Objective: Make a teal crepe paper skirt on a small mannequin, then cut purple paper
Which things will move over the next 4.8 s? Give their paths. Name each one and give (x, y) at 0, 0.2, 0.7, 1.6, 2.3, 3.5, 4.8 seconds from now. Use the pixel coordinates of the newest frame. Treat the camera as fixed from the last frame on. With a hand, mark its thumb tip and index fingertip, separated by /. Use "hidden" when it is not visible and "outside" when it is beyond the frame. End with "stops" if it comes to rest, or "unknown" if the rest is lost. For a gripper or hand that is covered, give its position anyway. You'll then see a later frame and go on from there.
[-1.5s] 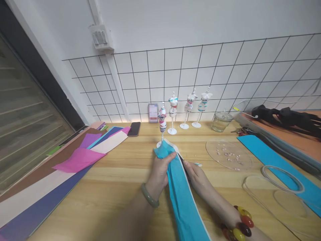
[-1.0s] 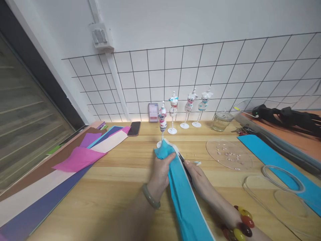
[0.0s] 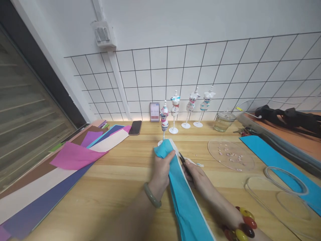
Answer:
black and yellow thread snips: (183, 161) (183, 161) (186, 170) (197, 154) (196, 156) (192, 158) (184, 169)
left hand: (175, 151)/(171, 147) (176, 152)/(171, 148) (167, 146)/(164, 143) (184, 157)/(182, 154) (187, 162)/(188, 158) (181, 154)/(178, 153) (173, 150)/(170, 149)
right hand: (186, 161)/(186, 174) (186, 160)/(185, 173) (185, 178)/(196, 186) (189, 159)/(190, 154) (187, 161)/(188, 155) (184, 163)/(185, 156) (183, 163)/(186, 180)

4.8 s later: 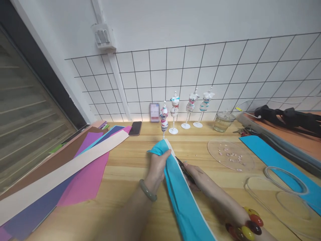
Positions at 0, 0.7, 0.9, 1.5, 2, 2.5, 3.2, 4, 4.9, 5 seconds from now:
teal crepe paper strip with white edge: (181, 191) (180, 192) (182, 193) (183, 194) (185, 195) (186, 195) stops
black and yellow thread snips: (184, 169) (184, 171) (183, 168) (181, 164) (183, 163) (183, 163) (182, 162) (183, 162) stops
left hand: (173, 150)/(169, 149) (174, 151)/(171, 151) (176, 152)/(173, 151) (176, 153)/(172, 150) (179, 156)/(176, 155) (180, 156)/(176, 155) (179, 156)/(176, 154) (180, 155)/(176, 154) (184, 158)/(180, 154) (184, 158)/(179, 154)
right hand: (183, 163)/(186, 180) (183, 164)/(186, 182) (182, 163)/(182, 178) (183, 164)/(178, 174) (184, 162)/(182, 172) (185, 162)/(183, 172) (184, 161)/(181, 172) (184, 161)/(182, 173) (186, 160)/(183, 170) (186, 160)/(183, 170)

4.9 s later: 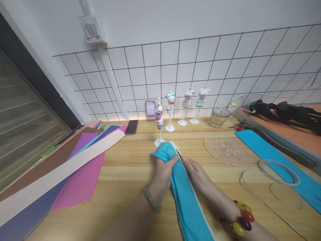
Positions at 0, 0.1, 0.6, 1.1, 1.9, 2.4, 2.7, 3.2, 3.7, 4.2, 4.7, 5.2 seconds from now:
teal crepe paper strip with white edge: (184, 191) (184, 191) (180, 191) (180, 190) (181, 190) (182, 190) (183, 190) (181, 189) (178, 180) (177, 182) (178, 184) (179, 185)
left hand: (180, 155)/(176, 152) (179, 155)/(175, 151) (174, 151)/(173, 150) (176, 154)/(174, 151) (180, 157)/(178, 153) (181, 157)/(178, 152) (182, 157)/(179, 152) (175, 153)/(178, 151) (168, 153)/(166, 149) (174, 153)/(173, 153) (177, 155)/(176, 155) (178, 156)/(177, 156)
right hand: (182, 157)/(179, 167) (182, 157)/(180, 167) (181, 158)/(180, 169) (181, 158)/(184, 171) (183, 156)/(186, 170) (183, 156)/(183, 167) (183, 156)/(184, 168) (184, 155)/(184, 167) (182, 157)/(179, 168) (180, 160)/(175, 170) (181, 159)/(182, 172) (182, 158)/(180, 170)

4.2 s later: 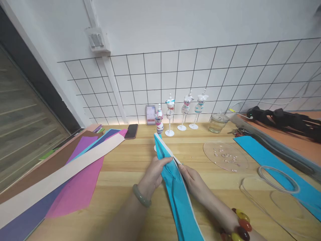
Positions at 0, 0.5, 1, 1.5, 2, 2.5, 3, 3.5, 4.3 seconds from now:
left hand: (174, 158)/(173, 158) (176, 160)/(175, 160) (177, 161)/(177, 161) (178, 161)/(177, 162) (179, 161)/(177, 162) (181, 163)/(179, 163) (180, 163)/(179, 163) (175, 158)/(176, 158) (178, 160)/(177, 159)
right hand: (179, 165)/(175, 176) (181, 164)/(182, 178) (182, 164)/(180, 176) (181, 163)/(180, 176) (181, 163)/(176, 174) (182, 163)/(183, 176) (181, 163)/(182, 175) (181, 164)/(184, 177) (181, 163)/(185, 178)

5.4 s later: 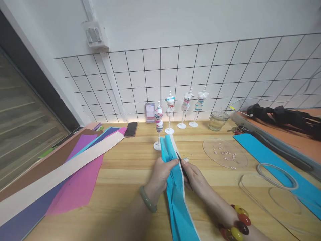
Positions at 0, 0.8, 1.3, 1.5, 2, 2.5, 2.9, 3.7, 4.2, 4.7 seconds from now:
left hand: (180, 160)/(179, 159) (179, 160)/(179, 159) (180, 160)/(179, 160) (179, 158)/(178, 158) (169, 158)/(168, 152) (174, 156)/(175, 157) (175, 157)/(175, 159) (173, 154)/(176, 158) (177, 160)/(176, 161) (177, 160)/(177, 160)
right hand: (181, 160)/(185, 175) (181, 160)/(183, 172) (181, 160)/(182, 171) (181, 160)/(182, 171) (179, 162)/(182, 175) (179, 162)/(176, 174) (178, 163)/(181, 175) (180, 162)/(175, 172) stops

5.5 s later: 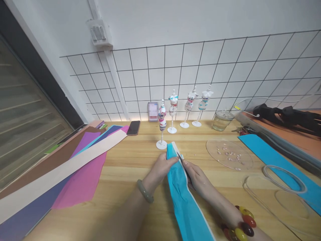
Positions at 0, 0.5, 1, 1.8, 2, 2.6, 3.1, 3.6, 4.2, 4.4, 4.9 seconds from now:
teal crepe paper strip with white edge: (181, 191) (181, 192) (182, 194) (181, 194) (181, 194) (183, 196) stops

